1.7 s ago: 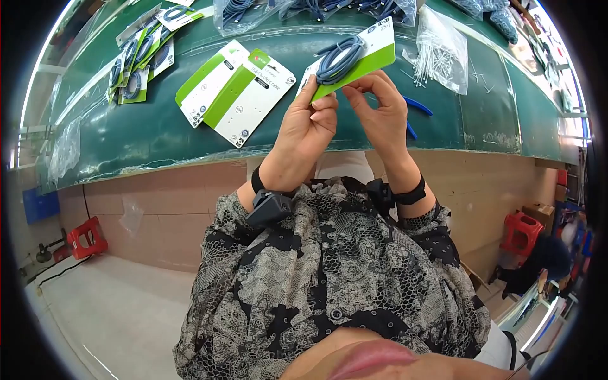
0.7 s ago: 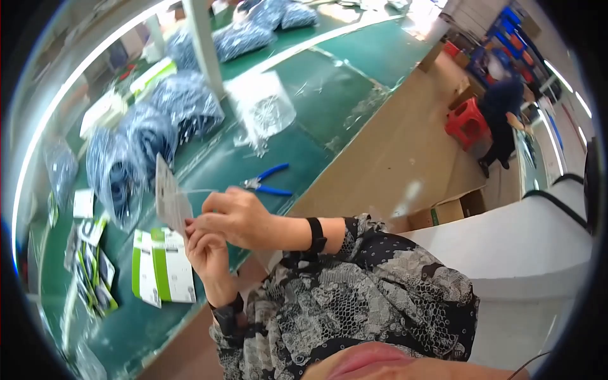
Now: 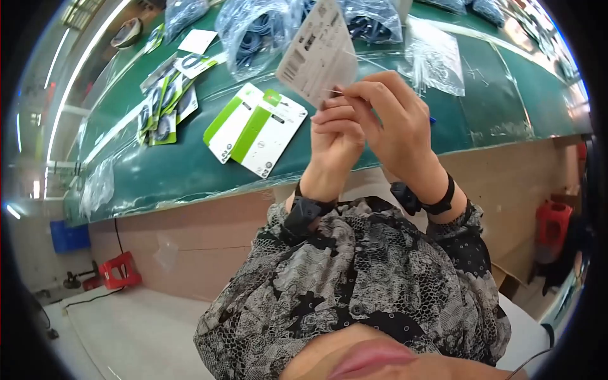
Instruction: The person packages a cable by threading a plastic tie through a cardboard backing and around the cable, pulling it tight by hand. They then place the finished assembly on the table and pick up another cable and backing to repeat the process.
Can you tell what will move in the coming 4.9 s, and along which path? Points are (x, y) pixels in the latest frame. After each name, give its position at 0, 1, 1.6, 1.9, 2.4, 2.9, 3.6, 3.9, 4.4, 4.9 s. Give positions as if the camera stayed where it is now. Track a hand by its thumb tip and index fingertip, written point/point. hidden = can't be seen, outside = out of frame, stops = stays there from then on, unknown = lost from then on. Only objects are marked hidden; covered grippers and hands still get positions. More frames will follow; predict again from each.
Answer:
green and white backing card with coiled blue cable: (318, 52) (315, 54) (330, 52) (356, 62) (340, 64) (339, 67) (345, 80) (364, 100) (368, 100) (379, 119)
white plastic zip tie: (334, 92) (331, 98) hidden hidden hidden hidden hidden (349, 70) (371, 76) (359, 79)
left hand: (329, 94)/(332, 88) (327, 96)/(332, 90) (326, 97)/(338, 88) (319, 85)/(335, 73) (322, 83)/(322, 68) (328, 92)/(327, 76) (337, 107)/(329, 90) (356, 115)/(350, 100) (353, 123)/(346, 104) (365, 140)/(356, 117)
right hand: (357, 100)/(353, 91) (354, 103)/(353, 95) (348, 106)/(348, 98) (370, 96)/(374, 79) (370, 96)/(370, 91) (368, 95)/(368, 91) (375, 112)/(374, 110) (380, 116)/(378, 113) (373, 123)/(370, 118) (382, 130)/(384, 121)

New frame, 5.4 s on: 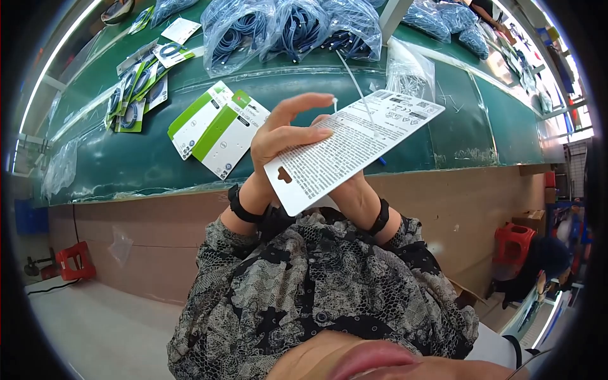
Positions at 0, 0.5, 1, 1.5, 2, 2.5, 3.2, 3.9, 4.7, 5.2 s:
green and white backing card with coiled blue cable: (350, 144) (357, 153) (359, 160) (362, 175) (352, 135) (336, 95) (330, 96) (355, 143) (361, 153) (359, 152)
white plastic zip tie: (335, 105) hidden hidden hidden (363, 169) (352, 131) (341, 127) hidden hidden hidden
left hand: (333, 158)/(328, 131) (333, 163)/(333, 135) (337, 180)/(334, 141) (343, 177)/(351, 159) (331, 155)/(330, 124) (314, 110)/(305, 89) (314, 114)/(304, 98) (338, 145)/(333, 128) (335, 151)/(339, 145) (335, 152)/(340, 146)
right hand: (341, 126)/(318, 116) (336, 141)/(311, 132) (332, 154)/(303, 138) (343, 170)/(316, 155) (390, 179)/(385, 174) (369, 122)/(371, 120) (355, 125)/(356, 120) (358, 133)/(362, 122) (348, 154)/(357, 132) (350, 156)/(359, 134)

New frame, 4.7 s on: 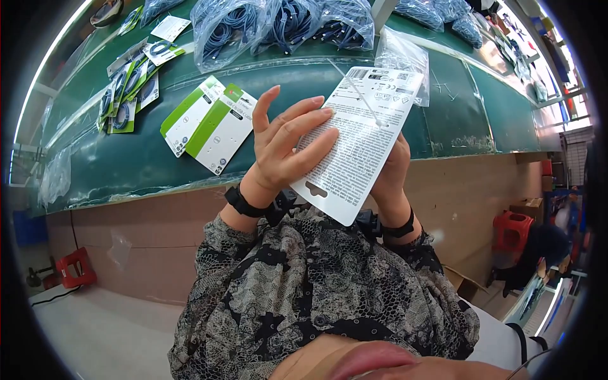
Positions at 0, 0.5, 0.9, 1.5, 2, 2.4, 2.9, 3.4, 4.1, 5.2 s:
green and white backing card with coiled blue cable: (359, 141) (357, 139) (359, 144) (357, 142) (353, 140) (350, 137) (346, 138) (348, 134) (353, 140) (359, 149)
left hand: (332, 140)/(336, 132) (332, 141)/(337, 134) (333, 143)/(340, 138) (331, 144)/(335, 136) (331, 145)/(330, 130) (328, 142)/(328, 128) (324, 139)/(325, 127) (319, 137)/(327, 129) (324, 141)/(330, 133) (330, 147)/(341, 143)

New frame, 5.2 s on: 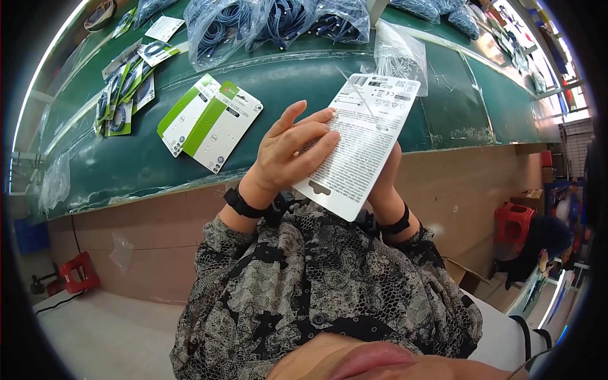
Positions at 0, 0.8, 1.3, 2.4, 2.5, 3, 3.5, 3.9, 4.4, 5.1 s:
green and white backing card with coiled blue cable: (357, 142) (333, 117) (330, 106) (317, 102) (316, 103) (319, 106) (331, 122) (332, 129) (336, 124) (343, 127)
white plastic zip tie: hidden (326, 147) (330, 130) (333, 122) (334, 122) (328, 123) hidden hidden hidden hidden
left hand: (328, 142)/(338, 136) (293, 121)/(296, 103) (294, 117)/(293, 98) (296, 113)/(305, 102) (296, 113)/(306, 103) (316, 122)/(319, 115) (329, 135)/(329, 125) (334, 143)/(333, 130) (325, 136)/(329, 127) (336, 152)/(332, 137)
right hand: (343, 143)/(351, 124) (376, 118)/(359, 97) (325, 117)/(331, 89) (341, 126)/(338, 115) (344, 127)/(342, 116) (337, 129)/(343, 121) (358, 120)/(353, 108) (340, 130)/(331, 126) (336, 141)/(332, 115) (340, 148)/(333, 116)

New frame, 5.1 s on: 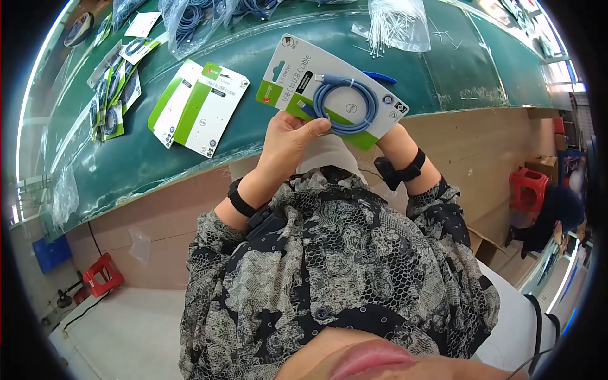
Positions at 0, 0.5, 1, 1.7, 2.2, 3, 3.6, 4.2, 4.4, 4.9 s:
green and white backing card with coiled blue cable: (333, 93) (334, 96) (330, 106) (311, 100) (296, 76) (283, 71) (271, 76) (286, 78) (292, 77) (291, 80)
left hand: (327, 122)/(323, 106) (325, 123)/(322, 106) (299, 99)/(301, 101) (281, 101)/(282, 105) (272, 91)/(274, 96) (287, 98)/(287, 84) (271, 97)/(270, 84) (286, 97)/(286, 86) stops
right hand: (331, 116)/(320, 82) (344, 99)/(321, 80) (376, 85)/(370, 82) (319, 101)/(303, 93) (293, 113)/(304, 100) (300, 84)/(306, 80) (385, 33)/(382, 29) (373, 52)/(369, 51) (372, 55)/(371, 55) (424, 60)/(418, 52)

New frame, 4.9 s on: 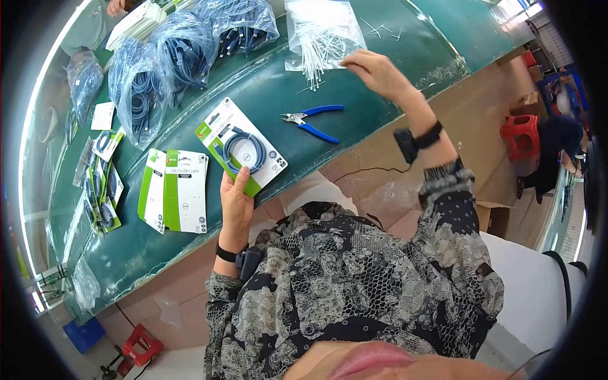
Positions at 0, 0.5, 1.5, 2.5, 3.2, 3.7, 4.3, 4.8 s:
green and white backing card with coiled blue cable: (241, 147) (240, 150) (239, 150) (191, 151) (179, 176) (179, 181) (199, 148) (189, 133)
white plastic zip tie: hidden hidden (294, 81) (255, 122) (209, 196) (209, 195) hidden hidden
left hand: (245, 167)/(242, 154) (243, 171)/(241, 156) (243, 171)/(241, 157) (199, 165)/(211, 143) (191, 169)/(205, 149) (187, 173)/(204, 153) (202, 171)/(210, 141) (206, 155)/(199, 139)
right hand: (362, 73)/(354, 67) (323, 50)/(306, 46) (304, 76)/(299, 75) (259, 127)/(246, 112) (232, 180)/(219, 181) (234, 180)/(223, 180) (235, 169)/(227, 165) (253, 134)/(245, 128)

